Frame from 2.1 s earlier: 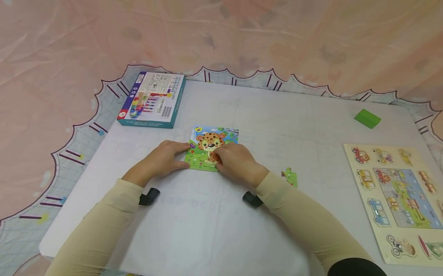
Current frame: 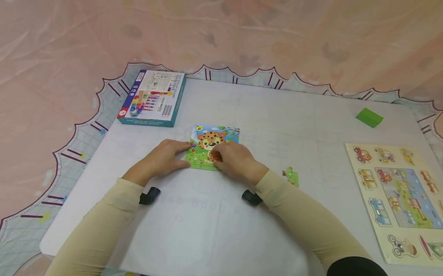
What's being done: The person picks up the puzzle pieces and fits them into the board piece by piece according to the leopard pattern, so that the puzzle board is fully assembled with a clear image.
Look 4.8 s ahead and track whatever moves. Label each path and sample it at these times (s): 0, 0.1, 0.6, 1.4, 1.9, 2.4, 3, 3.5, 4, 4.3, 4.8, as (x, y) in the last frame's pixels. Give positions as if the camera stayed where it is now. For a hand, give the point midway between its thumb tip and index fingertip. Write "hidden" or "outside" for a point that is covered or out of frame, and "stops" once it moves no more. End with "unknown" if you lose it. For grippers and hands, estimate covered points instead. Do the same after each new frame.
right hand: (210, 160) (210, 160) (210, 159) (210, 159) (222, 154) (235, 158) (251, 160) (262, 161) (275, 167) (281, 171) (283, 171)

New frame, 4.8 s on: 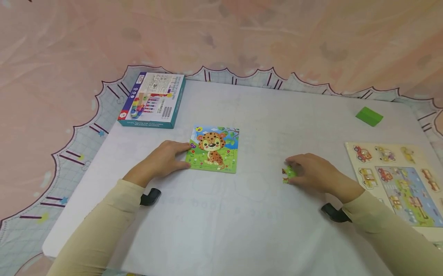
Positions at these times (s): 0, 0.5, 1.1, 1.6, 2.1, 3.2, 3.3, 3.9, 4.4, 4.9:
green corner puzzle piece: (289, 174) (287, 171) (280, 165) (274, 160) (269, 158) (241, 157) (239, 157) (231, 158) stops
right hand: (282, 171) (281, 169) (274, 163) (268, 158) (262, 156) (234, 155) (233, 156) (225, 157) stops

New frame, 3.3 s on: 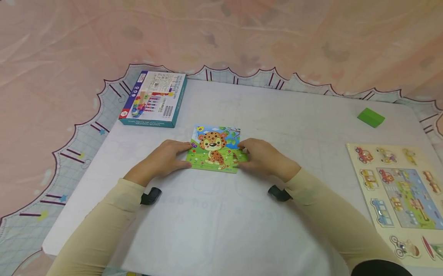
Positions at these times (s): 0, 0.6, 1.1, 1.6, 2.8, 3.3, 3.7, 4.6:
green corner puzzle piece: (239, 157) (232, 158) (230, 158) stops
right hand: (234, 155) (226, 157) (224, 157) (223, 157) (220, 158) (220, 158) stops

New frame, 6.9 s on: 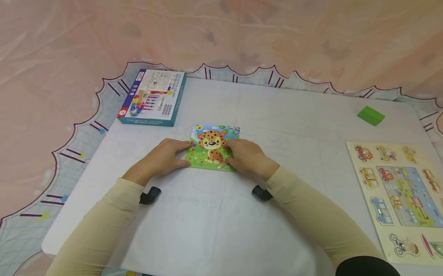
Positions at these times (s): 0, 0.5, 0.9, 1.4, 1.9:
right hand: (220, 155) (231, 151) (252, 145) (282, 128) (297, 124)

